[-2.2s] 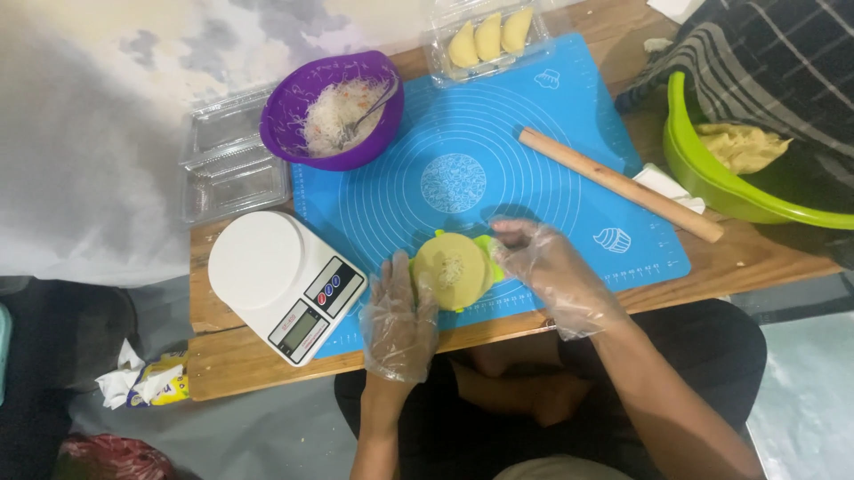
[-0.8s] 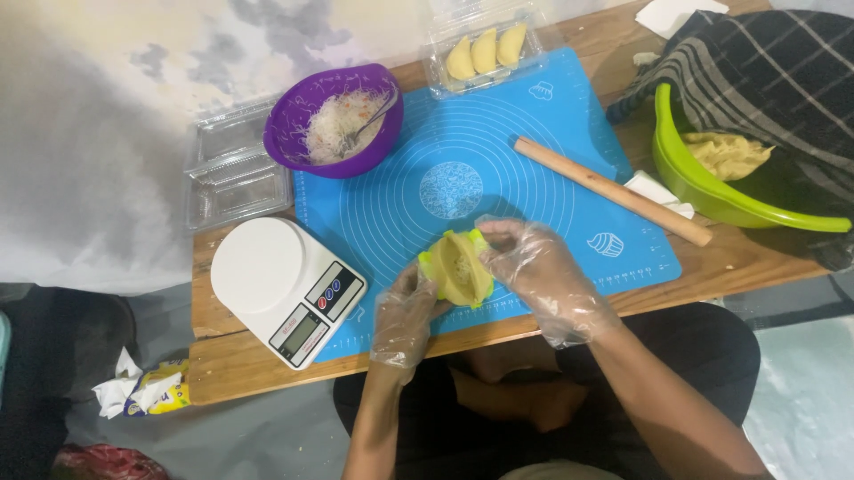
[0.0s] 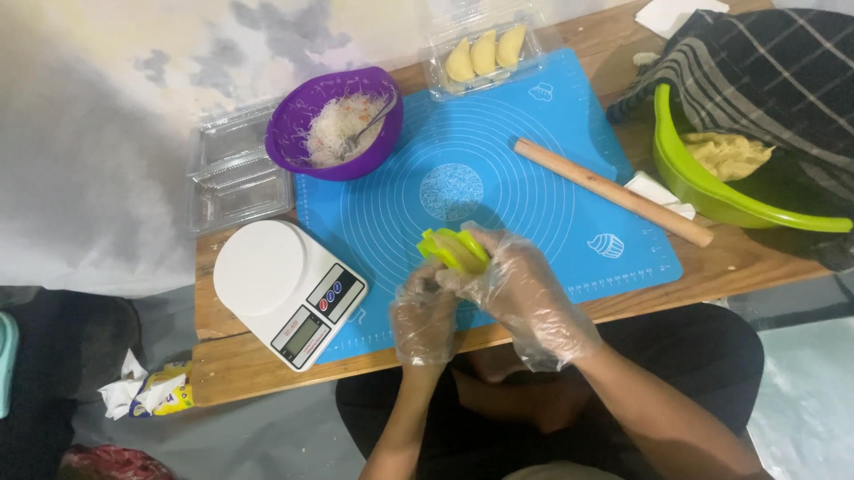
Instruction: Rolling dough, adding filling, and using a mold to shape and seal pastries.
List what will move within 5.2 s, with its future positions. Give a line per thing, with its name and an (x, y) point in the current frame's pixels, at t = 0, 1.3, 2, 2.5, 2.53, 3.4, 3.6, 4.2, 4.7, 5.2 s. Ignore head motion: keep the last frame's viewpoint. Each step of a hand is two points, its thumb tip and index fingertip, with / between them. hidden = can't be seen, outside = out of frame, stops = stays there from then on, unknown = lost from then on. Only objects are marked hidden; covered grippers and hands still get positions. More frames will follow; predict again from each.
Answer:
lime green pastry mold: (454, 251) (457, 249) (455, 246) (470, 251) (471, 250) (472, 253) (471, 247) (465, 247) (444, 234) (434, 224)
left hand: (467, 276)/(450, 261) (484, 259)/(457, 242) (485, 259)/(457, 236) (495, 280)/(475, 254) (493, 281)/(474, 254) (483, 277)/(474, 220) (481, 269)/(476, 208) (478, 268)/(475, 217) (450, 243)/(457, 217) (432, 226)/(441, 212)
right hand: (450, 274)/(464, 229) (451, 211)/(468, 234) (461, 182)/(454, 218) (472, 185)/(455, 227) (469, 189)/(455, 226) (460, 218)/(464, 220) (464, 221)/(471, 219) (488, 231)/(482, 239) (478, 229)/(478, 240) (454, 287)/(449, 281)

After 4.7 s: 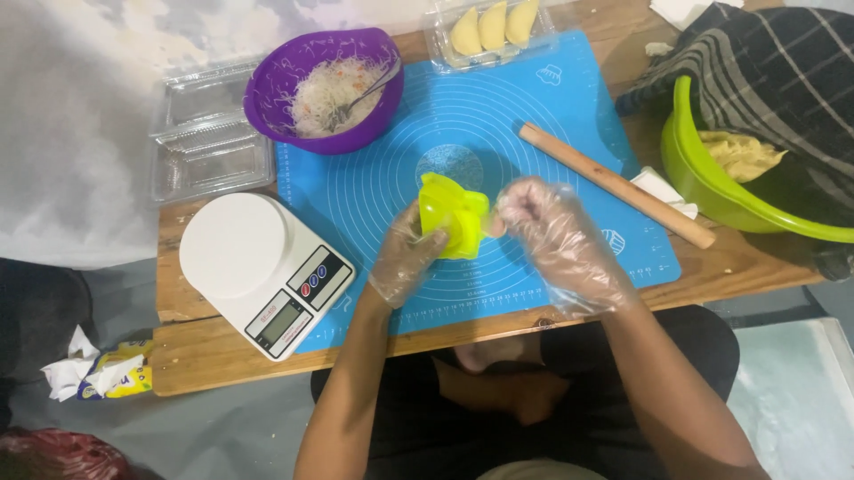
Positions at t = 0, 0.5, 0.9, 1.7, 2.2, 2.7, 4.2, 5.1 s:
lime green pastry mold: (451, 216) (441, 204) (443, 202) (432, 199) (429, 201) (433, 200) (467, 214) (476, 216)
strip of excess dough: hidden (450, 249) (459, 258) (461, 233) (475, 217) (767, 134) hidden hidden
left hand: (459, 226)/(465, 198) (441, 206)/(447, 191) (443, 205)/(447, 193) (447, 208)/(441, 185) (446, 209)/(434, 189) (452, 219)/(436, 186) (485, 249)/(451, 190) (230, 195)/(207, 179)
right hand: (491, 212)/(491, 224) (461, 274)/(453, 266) (491, 271)/(490, 266) (440, 250)/(447, 250) (455, 232)/(456, 225) (728, 140)/(747, 134) (494, 154)/(466, 184) (498, 188)/(490, 193)

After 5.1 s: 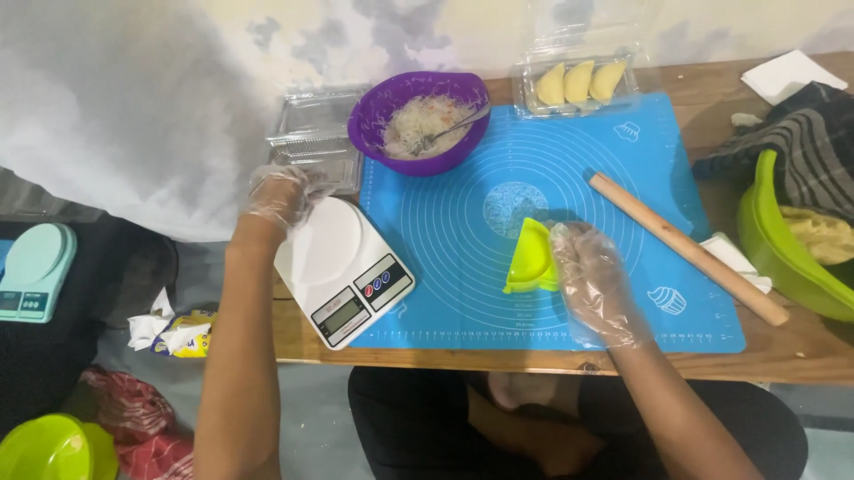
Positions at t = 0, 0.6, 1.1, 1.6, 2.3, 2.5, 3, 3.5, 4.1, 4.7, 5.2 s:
lime green pastry mold: (532, 259) (530, 259) (531, 261) (594, 319) (649, 339) (643, 340) (573, 318) (585, 313) (560, 317) (608, 351) (594, 344)
clear plastic clamshell container: (316, 140) (316, 139) (246, 44) (535, 196) (517, 223) (496, 225) stops
left hand: (316, 203)/(300, 187) (268, 157)/(274, 140) (172, 96)/(180, 84) (556, 429)/(567, 321) (567, 325)/(561, 289) (578, 347)/(565, 299) (611, 358)/(563, 273) (595, 328)/(577, 273) (537, 329)/(547, 290) (576, 348)/(578, 308) (630, 366)/(601, 312)
right hand: (558, 236)/(549, 239) (565, 233)/(554, 234) (556, 243)/(568, 264) (600, 281)/(604, 267) (667, 295)/(662, 285) (657, 299)/(656, 290) (583, 338)/(589, 306) (602, 332)/(611, 292) (618, 331)/(617, 301) (614, 339)/(603, 309) (616, 334)/(596, 315)

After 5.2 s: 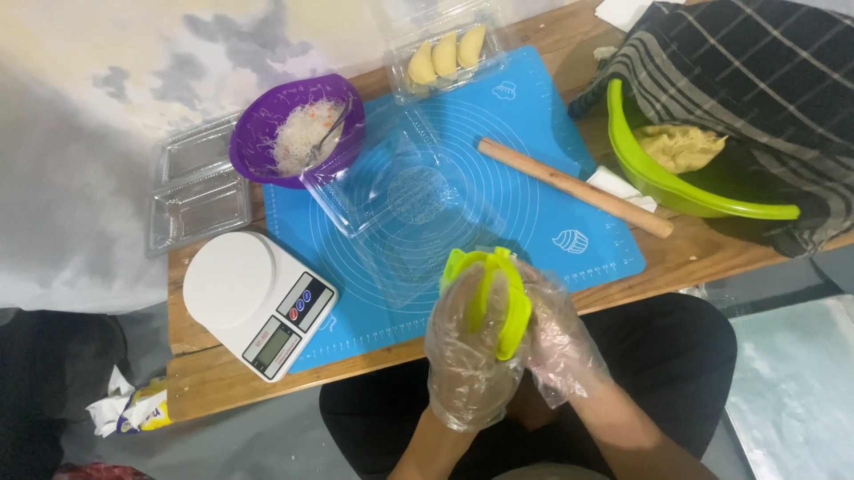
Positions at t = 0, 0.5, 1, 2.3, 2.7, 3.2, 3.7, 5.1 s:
lime green pastry mold: (491, 293) (414, 371) (411, 365) (420, 362) (403, 368) (327, 339) (376, 291) (397, 290)
filled dough pastry: hidden (468, 237) (389, 255) (395, 260) (395, 260) (400, 254) (458, 274) (527, 333)
clear plastic clamshell container: (390, 207) (390, 207) (390, 207) (390, 207) (390, 207) (401, 203) (465, 227) (571, 288)
left hand: (525, 304)/(486, 263) (375, 380)/(391, 322) (382, 362)/(385, 305) (398, 355)/(390, 305) (361, 370)/(368, 338) (273, 367)/(284, 318) (357, 315)/(322, 289) outside
right hand: (507, 278)/(491, 266) (466, 229)/(452, 220) (380, 245)/(375, 250) (391, 224)/(423, 235) (442, 187)/(489, 211) (470, 211)/(473, 198) (533, 215)/(535, 209) (674, 328)/(639, 286)

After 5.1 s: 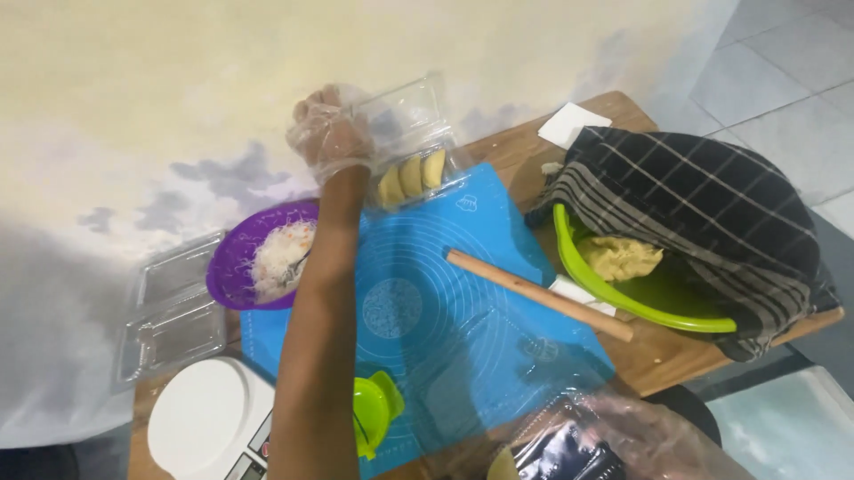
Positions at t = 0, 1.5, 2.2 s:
filled dough pastry: (503, 465) (374, 172) (366, 187)
clear plastic clamshell container: (540, 413) (396, 145) (385, 169)
left hand: (357, 111)/(338, 102) (379, 224)/(383, 229) (380, 281)/(374, 282)
right hand: (646, 449)/(608, 402) (464, 147)/(470, 141) (436, 211)/(441, 194)

